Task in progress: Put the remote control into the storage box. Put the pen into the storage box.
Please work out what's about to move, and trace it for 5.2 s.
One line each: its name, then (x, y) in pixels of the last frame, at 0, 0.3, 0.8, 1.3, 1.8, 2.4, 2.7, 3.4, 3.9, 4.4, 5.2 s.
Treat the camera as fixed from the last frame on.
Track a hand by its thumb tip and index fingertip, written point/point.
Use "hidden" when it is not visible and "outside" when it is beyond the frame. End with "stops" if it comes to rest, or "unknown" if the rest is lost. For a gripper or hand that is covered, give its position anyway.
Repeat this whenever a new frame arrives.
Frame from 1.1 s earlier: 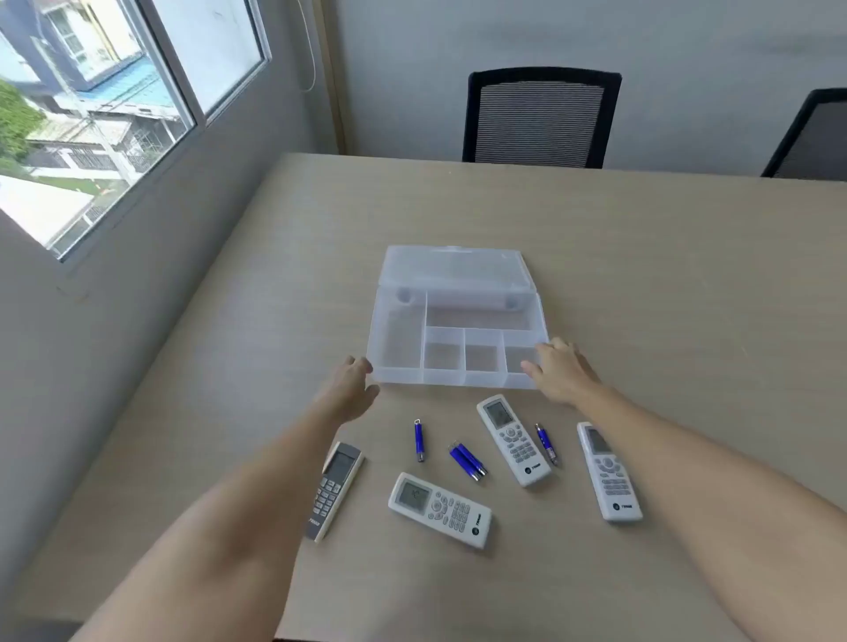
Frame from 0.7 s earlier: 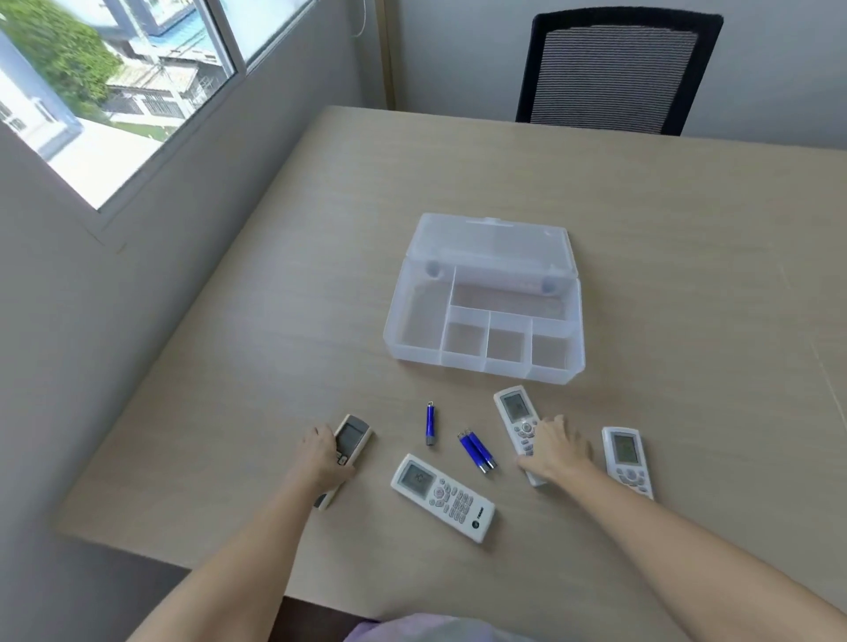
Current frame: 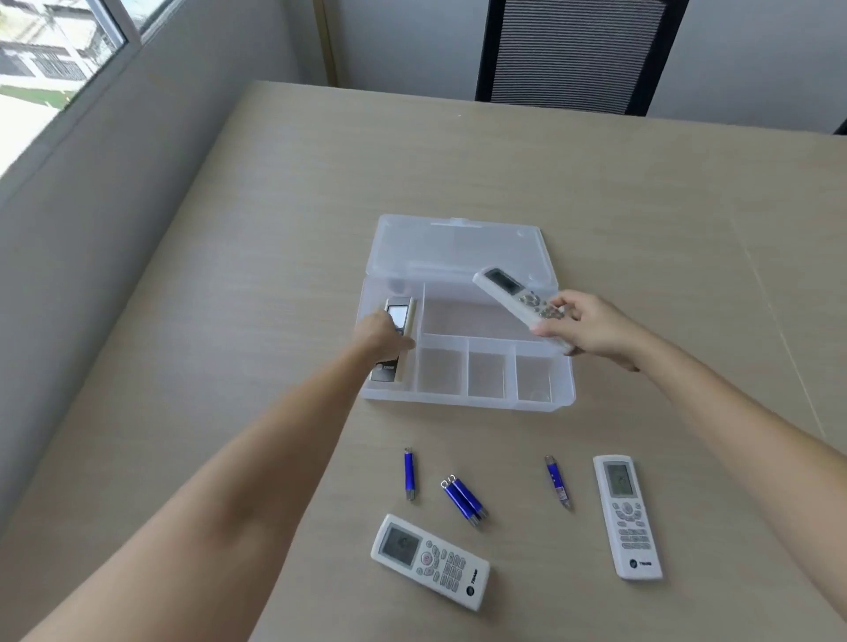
white remote control: (524, 306) (489, 314) (464, 328) (474, 335) (474, 335) hidden hidden hidden hidden hidden hidden
white remote control: (430, 561) (430, 561) (430, 561) (440, 566) (471, 425) (474, 319) (471, 326) hidden hidden hidden hidden
white remote control: (627, 516) (627, 516) (627, 516) (628, 516) (637, 480) (590, 303) (538, 292) (468, 320) stops
short blue pen: (559, 482) (559, 482) (559, 482) (559, 482) (559, 482) (559, 482) (559, 482) (559, 482) (559, 482) (554, 456) (548, 386)
short blue pen: (458, 502) (458, 502) (458, 502) (458, 502) (458, 502) (458, 502) (458, 502) (458, 502) (458, 502) (456, 514) (534, 381)
left hand: (408, 343)/(389, 337) (407, 354)/(390, 349) (393, 355)/(391, 336) (409, 592)/(438, 536) (432, 463)/(446, 413) (459, 330)/(464, 298) (437, 321)/(458, 302) (360, 343)/(365, 301) (431, 385)/(443, 373) (454, 499)/(460, 487) (528, 377)/(528, 380)
right hand: (531, 331)/(538, 319) (502, 332)/(502, 310) (487, 331)/(475, 313) (618, 524)/(642, 528) (631, 505)/(644, 508) (599, 329)/(601, 311) (553, 322)/(550, 295) (495, 333)/(476, 311) (570, 353)/(566, 340) (554, 466)/(562, 472) (583, 388)/(570, 367)

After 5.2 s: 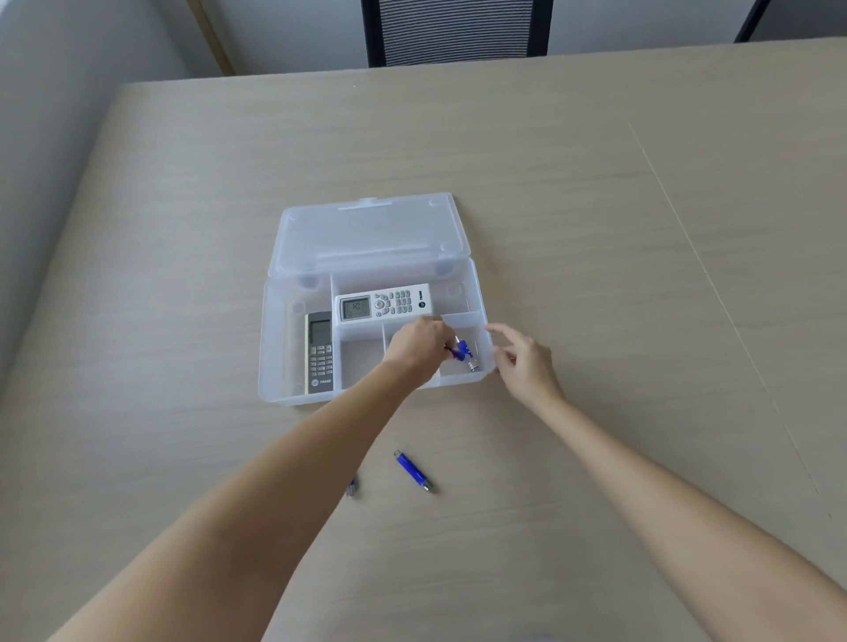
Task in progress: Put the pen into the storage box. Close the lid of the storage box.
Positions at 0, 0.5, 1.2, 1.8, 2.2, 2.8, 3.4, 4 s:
short blue pen: (352, 483) (352, 483) (364, 399) (448, 349) (455, 353) hidden hidden hidden
short blue pen: (414, 471) (414, 471) (432, 414) (472, 347) (474, 350) hidden hidden hidden
clear plastic storage box with hinged lid: (375, 300) (375, 300) (375, 300) (375, 300) (375, 300) (380, 300) (383, 277) (376, 324)
left hand: (445, 350)/(447, 353) (371, 378)/(368, 378) (361, 405)/(357, 418) (443, 352)/(439, 359) (402, 330)/(394, 323) (268, 353)/(272, 343) (269, 345)/(273, 336) (277, 321)/(274, 326)
right hand: (500, 349)/(487, 331) (500, 356)/(501, 348) (440, 430)/(445, 437) (479, 345)/(486, 362) (498, 351)/(493, 353) (467, 248)/(472, 249) (468, 189)/(453, 199) (440, 333)/(473, 298)

